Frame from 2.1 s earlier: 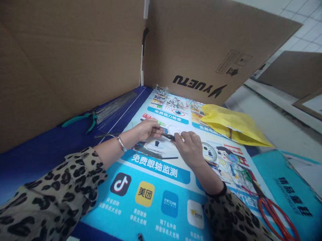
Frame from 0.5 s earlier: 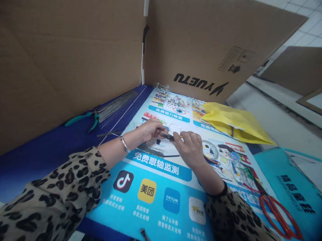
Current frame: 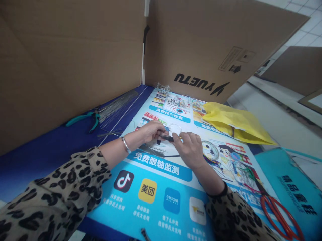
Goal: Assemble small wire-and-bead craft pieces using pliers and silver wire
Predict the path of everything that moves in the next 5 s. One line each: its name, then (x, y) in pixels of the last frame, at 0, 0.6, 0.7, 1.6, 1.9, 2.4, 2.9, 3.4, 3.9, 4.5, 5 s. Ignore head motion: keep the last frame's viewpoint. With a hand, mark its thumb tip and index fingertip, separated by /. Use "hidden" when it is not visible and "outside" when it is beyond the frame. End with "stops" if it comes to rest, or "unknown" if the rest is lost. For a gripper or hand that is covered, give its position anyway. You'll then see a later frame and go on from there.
yellow-handled needle-nose pliers: (171, 139) (171, 139) (171, 139) (171, 140) (171, 140) (170, 140) (173, 142) (173, 142) (172, 141) (178, 137) (178, 137)
right hand: (174, 141)/(173, 134) (175, 141)/(173, 135) (175, 141)/(173, 135) (174, 141)/(173, 136) (174, 141)/(173, 136) (172, 142)/(173, 137) (171, 144)/(173, 143) (170, 145)/(170, 142) (169, 144)/(171, 140) (174, 139)/(176, 137) (175, 138)/(176, 137)

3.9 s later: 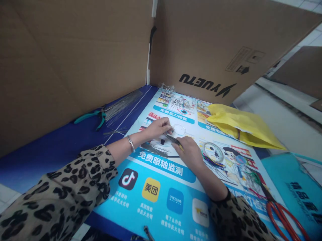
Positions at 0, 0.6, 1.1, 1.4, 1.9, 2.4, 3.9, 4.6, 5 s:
yellow-handled needle-nose pliers: (176, 142) (182, 138) (183, 138) (182, 139) (182, 140) (185, 138) (188, 136) stops
looped silver wire-and-bead piece: (170, 131) (171, 129) (173, 129) (173, 128) (174, 128) (172, 124) (172, 122) (173, 122) (177, 126)
left hand: (172, 127)/(169, 128) (171, 128)/(171, 129) (173, 128)/(171, 128) (173, 128)/(169, 129) (177, 131)/(171, 132) (169, 125)/(167, 126) (167, 122)/(168, 123) (168, 123)/(168, 125) (174, 124)/(174, 128)
right hand: (174, 144)/(175, 141) (178, 139)/(180, 137) (179, 139)/(180, 138) (179, 140)/(179, 138) (178, 141)/(179, 139) (182, 138)/(180, 137) (184, 135)/(183, 138) (185, 135)/(183, 137) (186, 135)/(185, 135)

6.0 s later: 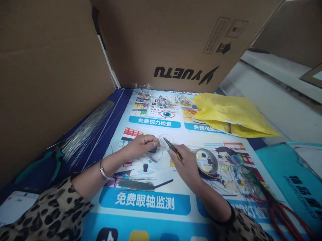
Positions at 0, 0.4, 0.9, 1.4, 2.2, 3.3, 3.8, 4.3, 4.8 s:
looped silver wire-and-bead piece: (159, 145) (159, 143) (158, 145) (158, 146) (158, 146) (162, 146) (159, 153) (159, 151) (156, 149)
left hand: (158, 143)/(157, 148) (155, 141)/(158, 144) (157, 143)/(158, 149) (156, 144)/(157, 151) (157, 146)/(156, 152) (161, 144)/(163, 150) (157, 152)/(159, 158) (158, 150)/(161, 153) (154, 147)/(156, 151)
right hand: (170, 151)/(170, 149) (171, 152)/(173, 146) (171, 152)/(173, 146) (170, 153)/(172, 147) (170, 154)/(172, 150) (172, 153)/(174, 152) (170, 158)/(173, 156) (169, 157)/(171, 155) (170, 157)/(171, 153)

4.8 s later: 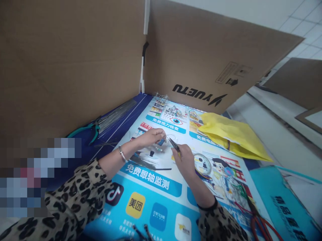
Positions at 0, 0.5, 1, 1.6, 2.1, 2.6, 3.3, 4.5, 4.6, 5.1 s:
looped silver wire-and-bead piece: (166, 138) (167, 140) (166, 142) (166, 144) (166, 144) (166, 146) (166, 147) (167, 143) stops
left hand: (165, 136)/(165, 140) (165, 139)/(165, 144) (165, 142)/(163, 146) (166, 145)/(162, 148) (166, 145)/(162, 149) (166, 147)/(162, 151) (166, 148)/(162, 152) (165, 144)/(163, 148) stops

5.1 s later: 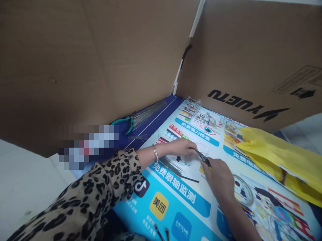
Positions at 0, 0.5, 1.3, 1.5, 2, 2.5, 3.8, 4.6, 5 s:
yellow-handled needle-nose pliers: (205, 160) (208, 160) (211, 162) (214, 161) (191, 168) (178, 174) (201, 151) (207, 152) (206, 153)
looped silver wire-and-bead piece: (196, 151) (197, 149) (199, 147) (197, 147) (189, 138) (188, 139) (192, 140) (197, 150) (196, 151)
left hand: (194, 153)/(194, 156) (197, 147)/(195, 151) (198, 144)/(197, 148) (197, 142)/(196, 147) (190, 132)/(189, 135) (187, 134)/(185, 137) (191, 135)/(190, 137) (197, 147)/(193, 150) (195, 152)/(193, 153)
right hand: (203, 163)/(206, 159) (203, 163)/(206, 159) (204, 163)/(207, 159) (207, 162)/(210, 158) (187, 170)/(188, 165) (176, 179)/(176, 171) (196, 152)/(194, 152) (200, 152)/(197, 152) (198, 154)/(197, 154)

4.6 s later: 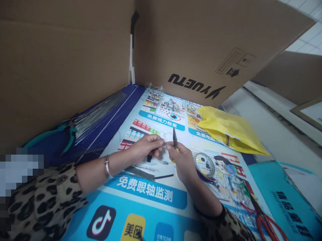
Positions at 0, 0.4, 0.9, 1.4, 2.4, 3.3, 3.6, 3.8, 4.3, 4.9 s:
left hand: (165, 142)/(161, 147) (163, 148)/(162, 151) (165, 149)/(162, 153) (166, 148)/(161, 154) (161, 148)/(160, 151) (160, 149)/(158, 152) (160, 150)/(158, 153) (161, 151)/(158, 154) (160, 151)/(159, 154) (162, 153)/(162, 156)
right hand: (168, 146)/(166, 145) (167, 148)/(167, 148) (168, 149)/(168, 153) (167, 150)/(167, 153) (172, 148)/(169, 146) (171, 147)/(169, 143) (168, 148)/(167, 149) stops

